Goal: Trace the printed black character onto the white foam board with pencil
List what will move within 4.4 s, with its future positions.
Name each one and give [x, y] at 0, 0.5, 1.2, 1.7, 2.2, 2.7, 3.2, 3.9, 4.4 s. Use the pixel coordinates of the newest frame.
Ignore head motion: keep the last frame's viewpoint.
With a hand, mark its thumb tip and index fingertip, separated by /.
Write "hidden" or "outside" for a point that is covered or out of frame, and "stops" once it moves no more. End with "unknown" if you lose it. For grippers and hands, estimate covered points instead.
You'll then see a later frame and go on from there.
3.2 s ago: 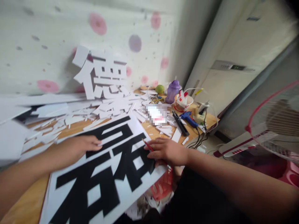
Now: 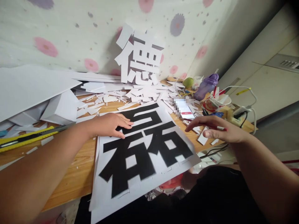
red pencil: [213, 127] [169, 151] [170, 158] [167, 145] [167, 127] [162, 136] [164, 137] [173, 133] [179, 132]
left hand: [126, 136]/[132, 129] [128, 142]/[136, 130] [134, 154]/[138, 135] [130, 152]/[141, 134] [132, 154]/[146, 137] [131, 156]/[143, 135] [131, 155]/[143, 136] stops
right hand: [199, 133]/[190, 130] [163, 163]/[159, 154] [163, 165]/[159, 157] [161, 155]/[157, 142] [156, 120]/[153, 126] [152, 133]/[156, 137] [154, 133]/[157, 138] [164, 130]/[166, 135] [170, 129]/[172, 133]

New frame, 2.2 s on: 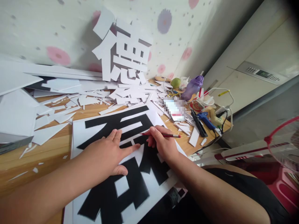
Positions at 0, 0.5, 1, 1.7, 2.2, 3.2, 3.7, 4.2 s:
red pencil: [161, 135] [156, 144] [158, 145] [166, 139] [172, 137] [178, 132] [188, 149] [172, 143]
left hand: [120, 169]/[136, 145] [119, 171]/[132, 143] [119, 169]/[133, 143] [119, 167]/[130, 144] [117, 166]/[130, 143] [117, 163]/[130, 143] [117, 157]/[125, 136] [107, 143]/[129, 136]
right hand: [149, 127]/[145, 135] [144, 142]/[148, 147] [146, 142]/[149, 147] [157, 137]/[159, 143] [163, 134]/[166, 139] [170, 130]/[173, 133] [180, 167]/[174, 145] [160, 153]/[158, 139]

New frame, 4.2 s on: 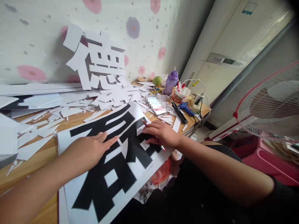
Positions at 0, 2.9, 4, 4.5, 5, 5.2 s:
red pencil: [153, 134] [143, 100] [164, 136] [164, 133] [170, 139] [167, 134]
paper sheet with printed black character: [116, 154] [100, 153] [113, 152] stops
left hand: [94, 147]/[116, 137] [96, 153]/[120, 138] [85, 152]/[119, 141] [91, 147]/[126, 138] unknown
right hand: [144, 145]/[141, 133] [122, 106]/[128, 101] [165, 141]/[154, 138] [159, 134]/[153, 137] [164, 141]/[161, 143] [161, 137]/[159, 136]

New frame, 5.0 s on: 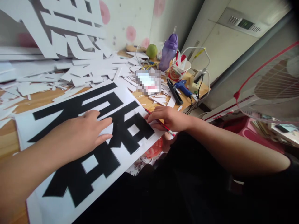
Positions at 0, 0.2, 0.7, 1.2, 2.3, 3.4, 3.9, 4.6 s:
red pencil: [160, 123] [156, 117] [160, 118] [159, 121] [145, 103] [141, 109] [146, 107] [159, 110]
right hand: [153, 125]/[148, 127] [149, 121]/[147, 119] [148, 120]/[152, 117] [150, 122]/[153, 121] [128, 95]/[124, 100] [131, 109]/[135, 112] [137, 106]/[140, 109] [145, 102]/[144, 98]

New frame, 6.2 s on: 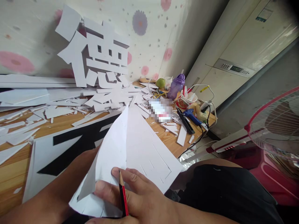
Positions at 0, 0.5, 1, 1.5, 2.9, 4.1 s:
red pencil: [123, 195] [130, 190] [202, 150] [162, 148] [170, 145] [163, 152]
paper sheet with printed black character: [98, 162] [100, 161] [102, 171] stops
right hand: outside outside/[98, 212] [181, 137]/[171, 130] [152, 145]/[154, 151] [160, 141]/[161, 147] [153, 150]/[156, 156]

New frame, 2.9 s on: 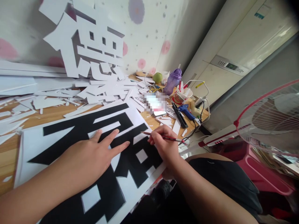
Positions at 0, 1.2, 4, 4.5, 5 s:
red pencil: [162, 137] [155, 143] [150, 132] [157, 143] [166, 163]
paper sheet with printed black character: [94, 161] [94, 161] [71, 155] [80, 155] [86, 180]
right hand: [152, 133]/[154, 139] [146, 142]/[149, 147] [131, 126]/[132, 131] [138, 138]/[136, 144] [136, 179]/[139, 159]

